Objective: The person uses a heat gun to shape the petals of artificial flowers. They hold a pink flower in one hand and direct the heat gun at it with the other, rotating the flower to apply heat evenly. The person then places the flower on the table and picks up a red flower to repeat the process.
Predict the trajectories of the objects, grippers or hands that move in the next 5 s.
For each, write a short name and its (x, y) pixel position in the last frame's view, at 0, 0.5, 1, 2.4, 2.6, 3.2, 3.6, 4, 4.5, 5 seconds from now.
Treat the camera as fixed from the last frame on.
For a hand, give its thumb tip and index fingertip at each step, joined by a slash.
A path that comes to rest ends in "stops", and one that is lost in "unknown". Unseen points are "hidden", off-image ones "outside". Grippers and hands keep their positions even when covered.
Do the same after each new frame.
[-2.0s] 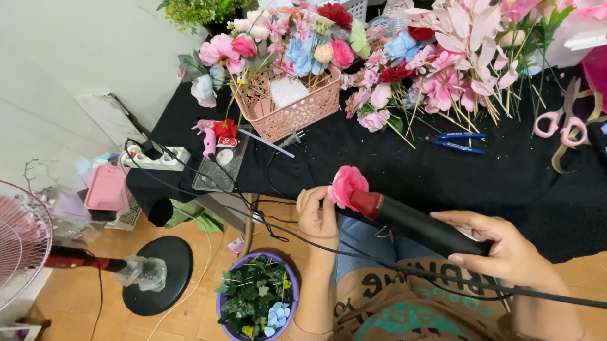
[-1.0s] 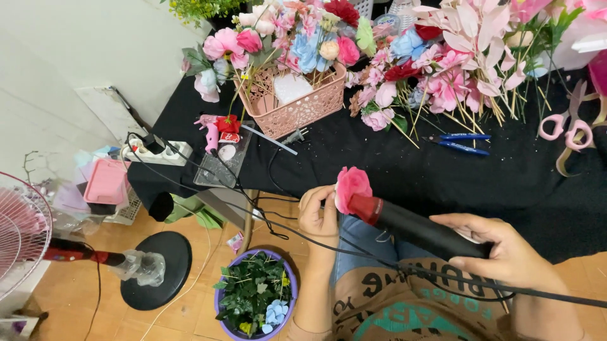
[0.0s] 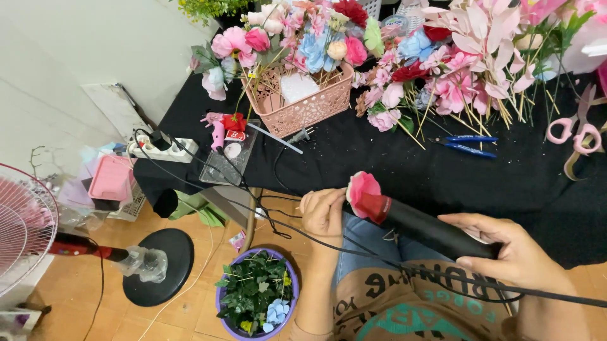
pink artificial rose: (361, 191) (366, 199) (360, 199) (351, 201) (347, 199) (348, 204) (356, 205) (370, 205) (381, 205) (374, 199)
black heat gun with red nozzle: (430, 229) (435, 218) (437, 215) (427, 226) (424, 222) (430, 235) (389, 279) (371, 254) (377, 251) (375, 247)
left hand: (340, 195)/(346, 192) (342, 197)/(355, 195) (338, 197)/(349, 198) (337, 195)/(343, 190) (334, 194)/(340, 190) (331, 196)/(338, 195) (340, 196)/(348, 194) (355, 196)/(362, 197) (366, 195)/(373, 196) (365, 189)/(372, 190)
right hand: (457, 260)/(442, 220) (464, 250)/(453, 207) (468, 249)/(455, 207) (456, 258)/(443, 214) (454, 254)/(443, 212) (466, 267)/(445, 223) (436, 300)/(402, 222) (416, 275)/(381, 204) (420, 271)/(392, 199) (418, 270)/(386, 209)

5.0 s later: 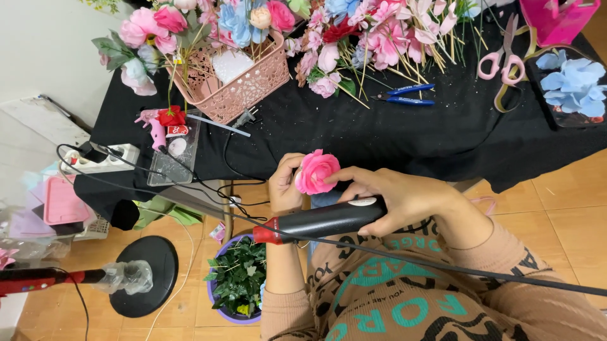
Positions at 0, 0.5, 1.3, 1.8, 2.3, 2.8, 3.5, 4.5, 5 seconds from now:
pink artificial rose: (318, 172) (315, 176) (294, 172) (296, 172) (297, 171) (295, 168) (298, 171) stops
black heat gun with red nozzle: (322, 221) (312, 227) (373, 177) (372, 176) (363, 165) (382, 171) (376, 175) (376, 175) (371, 175)
left hand: (307, 164)/(315, 164) (300, 166)/(308, 166) (290, 172)/(294, 166) (285, 174)/(292, 168) (284, 171)/(293, 174) (281, 171)/(289, 171) (285, 173)/(293, 175) stops
right hand: (363, 233)/(328, 181) (353, 241)/(319, 181) (413, 198)/(386, 165) (411, 196)/(383, 162) (401, 186)/(376, 153) (423, 194)/(392, 160) (415, 197)/(387, 165) (413, 196)/(389, 164) (407, 199)/(379, 166)

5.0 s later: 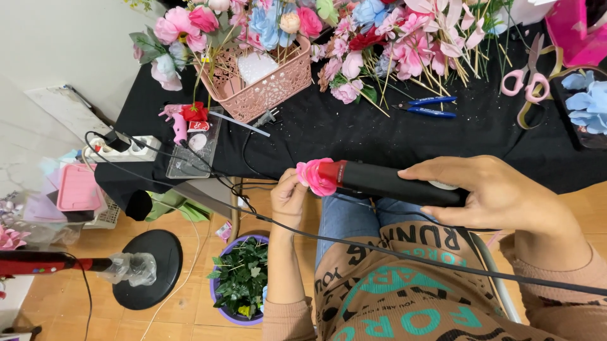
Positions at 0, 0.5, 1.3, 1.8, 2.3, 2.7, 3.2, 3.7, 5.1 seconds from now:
pink artificial rose: (316, 177) (316, 175) (323, 180) (301, 157) (299, 161) (302, 166) (305, 169) (311, 173) (300, 172)
black heat gun with red nozzle: (394, 184) (393, 191) (396, 175) (410, 176) (399, 181) (402, 184) (397, 203) (389, 207) (387, 215)
left hand: (307, 180)/(313, 178) (303, 178)/(309, 173) (310, 181)/(318, 183) (300, 174)/(296, 168) (302, 182)/(296, 175) (306, 186)/(302, 179) (308, 186)/(306, 183) (314, 189)/(305, 176) (307, 189)/(292, 174)
right hand: (429, 211)/(403, 176) (429, 217)/(402, 184) (431, 204)/(411, 165) (443, 206)/(428, 165) (428, 211)/(416, 172) (433, 214)/(422, 176) (430, 228)/(414, 192) (418, 231)/(403, 195) (421, 238)/(403, 204)

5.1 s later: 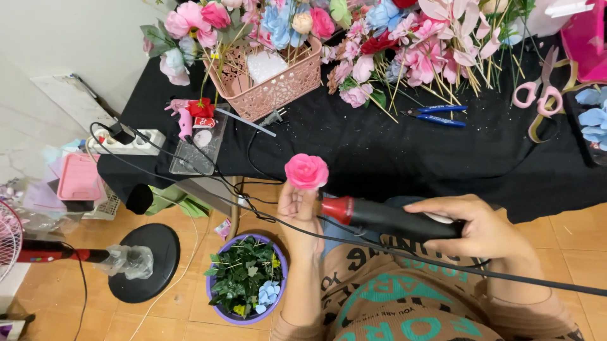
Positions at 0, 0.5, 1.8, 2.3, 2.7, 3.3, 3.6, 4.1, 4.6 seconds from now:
pink artificial rose: (306, 172) (308, 174) (306, 176) (312, 178) (318, 180) (317, 178) (322, 179) (314, 175) (312, 180)
black heat gun with red nozzle: (392, 220) (393, 212) (405, 189) (410, 196) (410, 195) (408, 196) (402, 209) (407, 208) (417, 198)
left hand: (312, 189)/(298, 173) (315, 191)/(300, 176) (312, 192)/(299, 180) (316, 194)/(303, 178) (323, 195)/(311, 182) (321, 196)/(310, 182) (325, 195)/(315, 182) (317, 192)/(308, 180) (314, 196)/(306, 180)
right hand: (425, 244)/(409, 210) (424, 240)/(410, 203) (434, 221)/(425, 182) (442, 228)/(432, 188) (438, 228)/(429, 188) (436, 228)/(426, 189) (433, 236)/(417, 198) (439, 238)/(425, 199) (449, 231)/(440, 192)

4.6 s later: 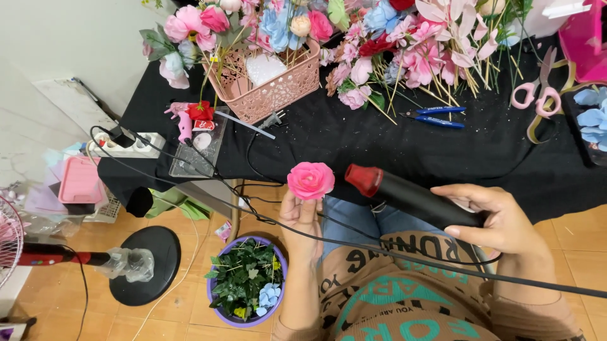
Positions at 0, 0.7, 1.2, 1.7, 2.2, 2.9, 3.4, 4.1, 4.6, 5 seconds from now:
pink artificial rose: (310, 181) (318, 184) (314, 181) (321, 191) (321, 187) (317, 189) (312, 191) (310, 187) (304, 187) (323, 183)
black heat gun with red nozzle: (414, 199) (415, 210) (405, 213) (409, 219) (413, 213) (416, 215) (419, 204) (423, 200) (419, 207) (421, 198)
left hand: (312, 197)/(305, 182) (317, 199)/(305, 183) (314, 196)/(302, 180) (312, 202)/(307, 188) (311, 198)/(305, 188) (315, 202)/(312, 186) (316, 204)/(312, 187) (314, 200)/(320, 198) (312, 199)/(313, 189) (321, 198)/(328, 208)
right hand: (447, 231)/(437, 192) (447, 238)/(434, 200) (436, 241)/(424, 203) (443, 247)/(426, 211) (446, 241)/(431, 203) (453, 246)/(436, 205) (454, 236)/(443, 194) (458, 233)/(448, 192) (453, 236)/(438, 196) (456, 230)/(445, 189)

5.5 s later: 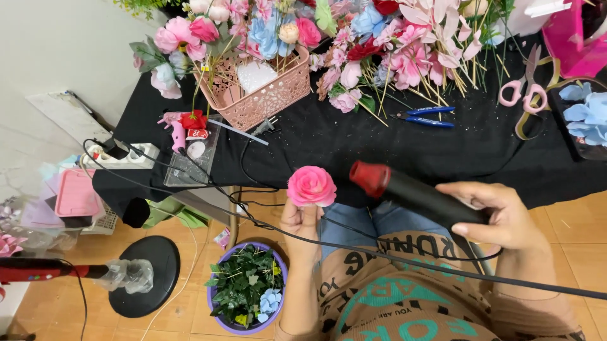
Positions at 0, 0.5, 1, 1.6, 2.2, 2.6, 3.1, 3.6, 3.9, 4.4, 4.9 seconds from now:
pink artificial rose: (311, 187) (300, 189) (294, 184) (312, 189) (313, 202) (315, 210) (319, 212) (314, 200) (321, 199) (320, 194) (317, 200)
black heat gun with red nozzle: (419, 197) (419, 199) (409, 192) (400, 191) (403, 188) (403, 188) (400, 192) (399, 221) (407, 201) (408, 218) (397, 205)
left hand: (311, 202)/(315, 204) (308, 203)/(306, 192) (302, 199)/(300, 190) (311, 205)/(312, 201) (316, 214)/(313, 201) (326, 215)/(316, 200) (326, 216)/(320, 202) (317, 212)/(318, 198) (322, 209)/(323, 201) (318, 207)/(319, 197) (315, 208)/(320, 191)
right hand: (454, 228)/(442, 189) (453, 230)/(440, 191) (442, 223)/(433, 184) (433, 224)/(424, 183) (435, 221)/(429, 182) (435, 222)/(429, 182) (432, 225)/(425, 186) (434, 243)/(416, 210) (441, 230)/(427, 192) (442, 243)/(426, 208) (427, 231)/(414, 195)

